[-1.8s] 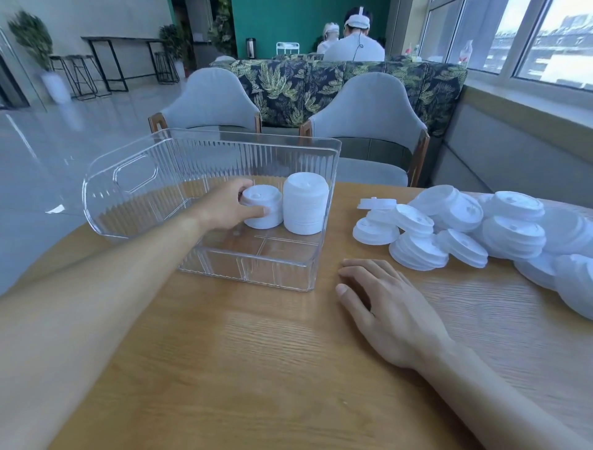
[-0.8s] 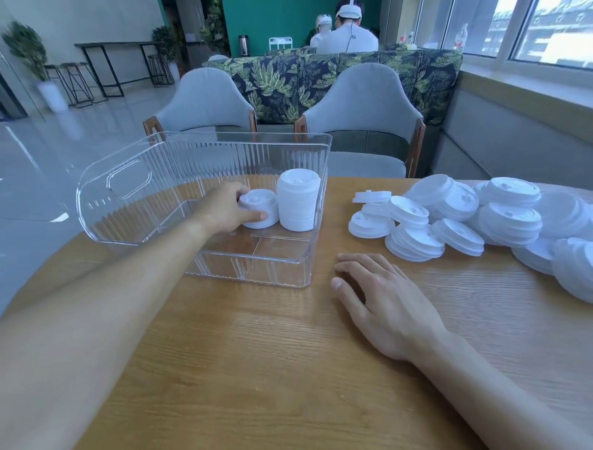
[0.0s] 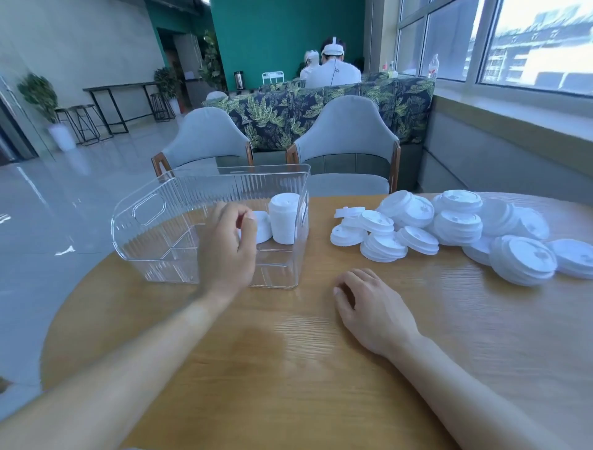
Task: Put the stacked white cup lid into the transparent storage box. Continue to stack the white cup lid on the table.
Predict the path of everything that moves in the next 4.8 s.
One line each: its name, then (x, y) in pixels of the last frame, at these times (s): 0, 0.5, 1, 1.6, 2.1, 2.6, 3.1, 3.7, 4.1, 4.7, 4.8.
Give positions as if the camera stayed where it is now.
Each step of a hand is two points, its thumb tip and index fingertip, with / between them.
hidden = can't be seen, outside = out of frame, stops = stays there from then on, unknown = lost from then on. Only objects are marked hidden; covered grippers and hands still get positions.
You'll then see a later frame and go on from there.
nested white cup lids: (418, 240) (418, 240) (418, 240) (418, 240) (424, 243) (406, 277) (394, 291) (398, 294) (398, 293) (394, 288) (395, 286)
nested white cup lids: (528, 258) (528, 258) (528, 258) (517, 255) (524, 258) (475, 313) (466, 314) (463, 314) (460, 313) stops
left hand: (247, 212)/(254, 225) (402, 323)/(401, 303) (434, 279)/(417, 248) (442, 245)/(411, 223) (443, 254)/(417, 227) (431, 291)/(400, 252) (425, 311)/(384, 267) (415, 317)/(385, 263) (410, 314)/(387, 260) (412, 306)/(385, 259) (414, 304)/(386, 259)
right hand: (337, 286)/(337, 290) (432, 316)/(429, 309) (537, 293)/(553, 261) (510, 261)/(547, 233) (511, 270)/(550, 239) (472, 333)/(493, 279) (452, 327)/(476, 276) (455, 331)/(482, 277) (468, 326)/(478, 282) (466, 330)/(474, 296) (463, 328)/(473, 296)

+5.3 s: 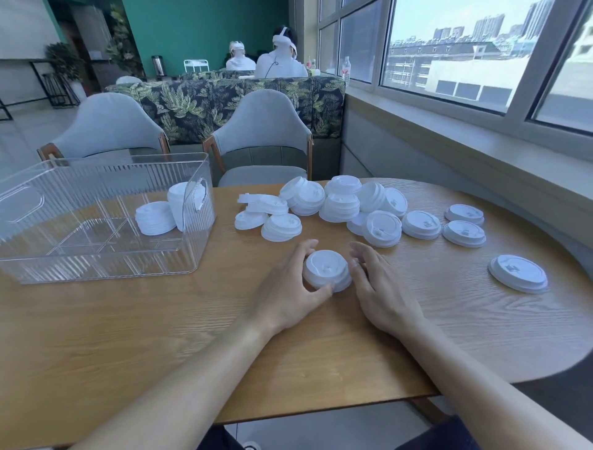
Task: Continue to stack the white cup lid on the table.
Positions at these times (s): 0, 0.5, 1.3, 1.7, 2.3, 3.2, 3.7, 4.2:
nested white cup lids: (325, 266) (326, 269) (330, 267) (332, 252) (332, 248) (305, 259) (322, 268) (335, 278)
nested white cup lids: (382, 228) (382, 228) (382, 228) (382, 225) (377, 225) (339, 288) (345, 293) (348, 300)
left hand: (334, 284)/(316, 241) (338, 287)/(320, 254) (341, 283)/(323, 243) (338, 266)/(323, 231) (342, 262)/(324, 227) (316, 273)/(296, 236) (337, 286)/(312, 242) (347, 300)/(329, 247)
right hand: (352, 262)/(350, 247) (344, 269)/(340, 250) (360, 256)/(361, 245) (372, 242)/(398, 211) (366, 237)/(389, 208) (325, 301)/(343, 250) (362, 267)/(354, 251) (359, 266)/(347, 269)

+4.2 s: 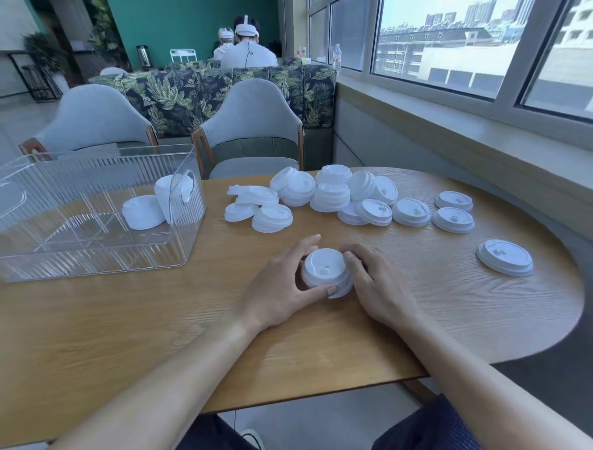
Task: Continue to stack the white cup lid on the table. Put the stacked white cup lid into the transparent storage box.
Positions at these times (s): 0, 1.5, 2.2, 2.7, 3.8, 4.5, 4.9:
nested white cup lids: (325, 266) (303, 268) (112, 213) (117, 192) (139, 201) stops
nested white cup lids: (338, 288) (305, 285) hidden hidden hidden hidden hidden
left hand: (337, 288)/(319, 236) (317, 288)/(292, 247) (132, 234)/(110, 199) (126, 206)/(108, 182) (142, 213)/(136, 193) (113, 192)/(110, 179) (171, 237)/(165, 251)
right hand: (348, 254)/(337, 258) (339, 265)/(333, 271) (235, 284)/(229, 279) (203, 254)/(202, 259) (196, 249)/(196, 256) (199, 255)/(203, 262) (226, 279)/(226, 282)

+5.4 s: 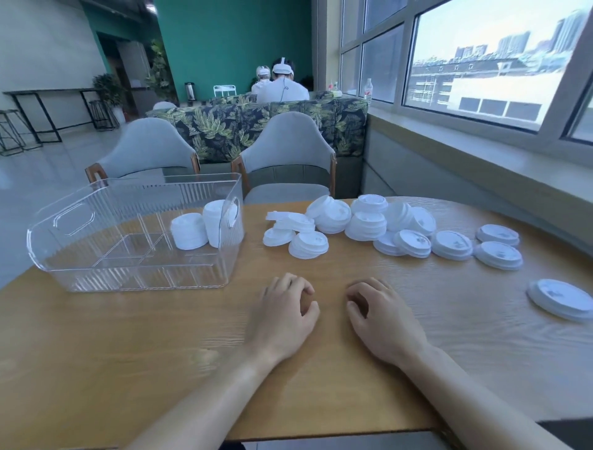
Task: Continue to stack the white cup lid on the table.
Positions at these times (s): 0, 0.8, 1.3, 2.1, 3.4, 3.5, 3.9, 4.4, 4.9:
nested white cup lids: (309, 243) (313, 242) (312, 240) (326, 248) (325, 269) (329, 268) (344, 274) (353, 282) (357, 293)
nested white cup lids: (412, 243) (410, 243) (410, 243) (393, 262) (369, 296) (369, 296) (365, 300) (364, 305) (367, 310)
left hand: (315, 298)/(313, 293) (326, 247)/(304, 227) (325, 241)/(302, 228) (340, 258)/(320, 245) (334, 281)/(314, 257) (339, 282)/(319, 258) (350, 289)/(333, 265) (358, 298)/(343, 267) (364, 311)/(352, 273)
right hand: (351, 302)/(346, 300) (404, 251)/(418, 233) (401, 245)/(424, 230) (381, 268)/(407, 240) (361, 306)/(378, 266) (371, 307)/(376, 267) (358, 314)/(371, 271) (368, 308)/(372, 273) (377, 288)/(369, 283)

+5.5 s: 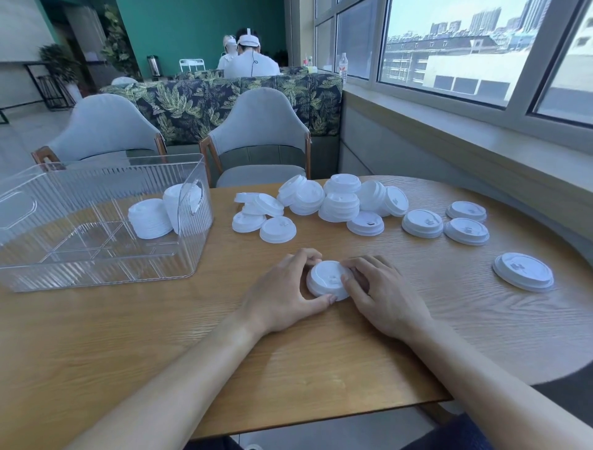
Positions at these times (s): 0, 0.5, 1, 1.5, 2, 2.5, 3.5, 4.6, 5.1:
nested white cup lids: (328, 279) (329, 277) (338, 276) (412, 283) (450, 281) (439, 276) (258, 269) (298, 279) (299, 281)
nested white cup lids: (524, 271) (524, 271) (524, 271) (524, 271) (519, 268) (499, 269) (302, 284) (310, 294) (307, 297)
left hand: (335, 298)/(321, 258) (338, 297)/(321, 252) (345, 297)/(327, 265) (417, 306)/(397, 271) (464, 306)/(437, 259) (450, 299)/(429, 257) (270, 283)/(260, 251) (306, 301)/(298, 257) (309, 301)/(295, 260)
right hand: (345, 273)/(341, 266) (346, 274)/(341, 266) (368, 277)/(363, 271) (465, 285)/(467, 256) (503, 264)/(562, 253) (485, 271)/(528, 244) (296, 302)/(303, 248) (321, 270)/(307, 264) (319, 273)/(310, 264)

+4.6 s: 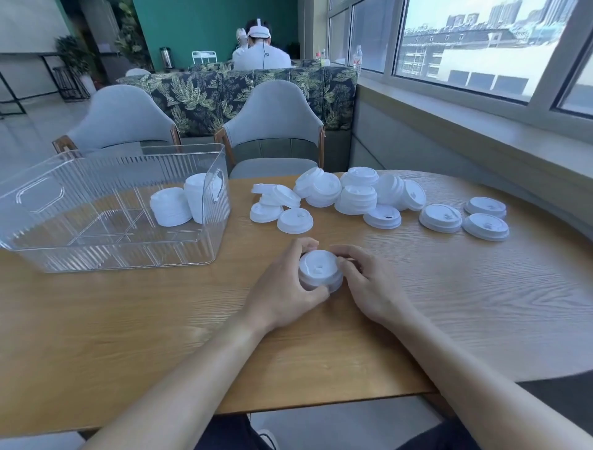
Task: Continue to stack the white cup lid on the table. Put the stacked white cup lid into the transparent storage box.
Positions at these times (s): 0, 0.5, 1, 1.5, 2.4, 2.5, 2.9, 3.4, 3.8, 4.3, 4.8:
nested white cup lids: (319, 267) (319, 270) (320, 273) (265, 261) (151, 181) (155, 183) (165, 193) stops
left hand: (326, 289)/(318, 247) (329, 289)/(315, 249) (333, 291)/(315, 242) (284, 278)/(252, 237) (165, 192)/(139, 170) (166, 193)/(145, 173) (174, 200)/(159, 184) (175, 203)/(160, 188) (163, 189)/(143, 176) (173, 217)/(169, 231) (266, 264)/(265, 259)
right hand: (341, 260)/(326, 254) (338, 263)/(328, 254) (337, 265)/(328, 260) (323, 274)/(321, 264) (243, 246)/(246, 249) (242, 243)/(244, 246) (241, 242)/(242, 245) (241, 241)/(243, 249) (244, 245)/(248, 252) (274, 271)/(273, 277) (318, 275)/(314, 279)

